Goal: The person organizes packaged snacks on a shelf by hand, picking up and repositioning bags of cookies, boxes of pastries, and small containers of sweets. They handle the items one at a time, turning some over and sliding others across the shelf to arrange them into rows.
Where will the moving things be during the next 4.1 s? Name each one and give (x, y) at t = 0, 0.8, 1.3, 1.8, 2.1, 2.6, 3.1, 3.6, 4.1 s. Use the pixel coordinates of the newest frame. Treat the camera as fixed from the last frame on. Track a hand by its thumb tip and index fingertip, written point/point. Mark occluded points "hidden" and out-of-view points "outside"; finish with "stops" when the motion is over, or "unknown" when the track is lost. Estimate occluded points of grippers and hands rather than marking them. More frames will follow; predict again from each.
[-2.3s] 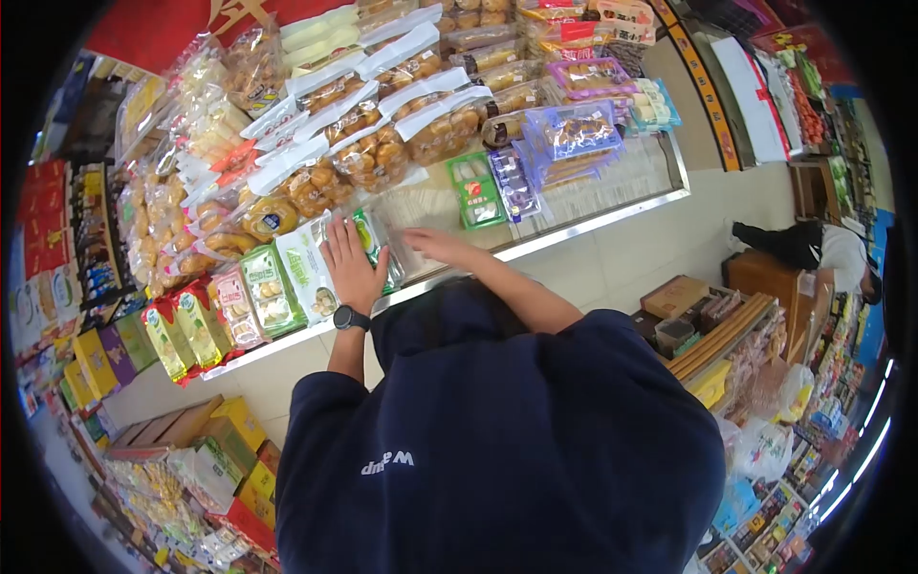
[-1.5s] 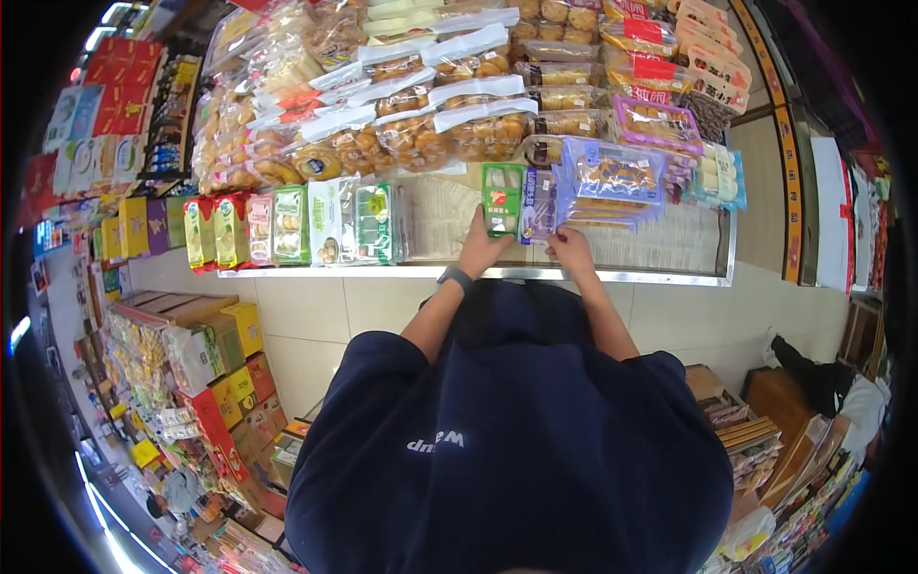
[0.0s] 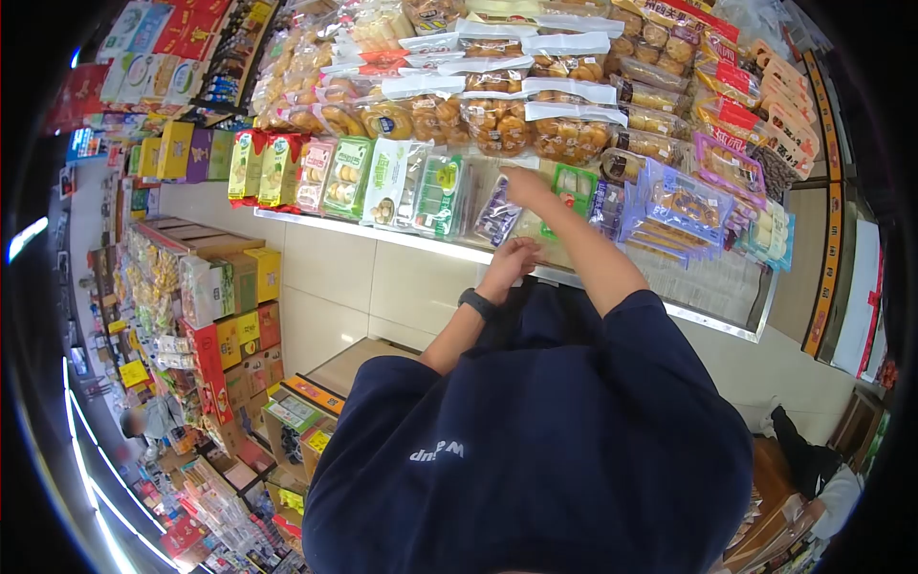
small dark purple pastry pack: (607, 208) (604, 217) (599, 221) (601, 252) (547, 231) (492, 207) stops
left hand: (531, 246)/(535, 244) (516, 248)/(512, 222) (522, 252)/(512, 225) (547, 243)/(536, 217) (521, 239)/(529, 234) (498, 238)/(501, 236) (502, 234)/(490, 225) (542, 245)/(530, 223) (544, 221)/(549, 225)
right hand: (512, 188)/(501, 171) (605, 257)/(617, 248) (601, 255)/(605, 256) (608, 273)/(621, 261) (564, 205)/(573, 196) (489, 189)/(486, 168) (492, 206)/(491, 172) (595, 261)/(603, 253) (591, 239)/(593, 244)

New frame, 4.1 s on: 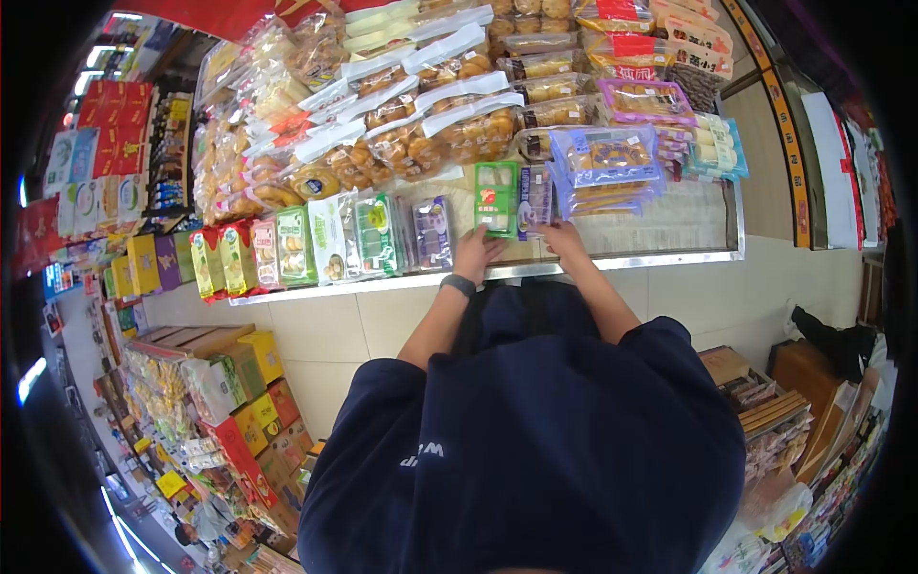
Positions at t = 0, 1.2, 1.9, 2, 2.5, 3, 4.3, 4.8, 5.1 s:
small dark purple pastry pack: (535, 198) (427, 236) stops
green pastry pack with red logo: (496, 199) (496, 199) (496, 199) (496, 199) (496, 199) (496, 197) (463, 234) stops
lavender cookie tray pack: (607, 156) (607, 156) (607, 156) (607, 156) (607, 156) (607, 156) (607, 156) (589, 157) (494, 198)
left hand: (482, 224)/(491, 225) (418, 262)/(426, 259) (434, 258)/(433, 254) (435, 260)/(434, 256) (436, 258)/(434, 254) (468, 249)/(449, 238) (548, 214)/(523, 188) (585, 197)/(570, 167) (496, 253)/(491, 235)
right hand: (535, 224)/(539, 227) (429, 204)/(425, 196) (429, 213)/(431, 186) (432, 212)/(443, 182) (421, 224)/(432, 211) (502, 204)/(520, 182) (645, 196)/(649, 188) (619, 166)/(631, 156) (508, 182)/(512, 162)

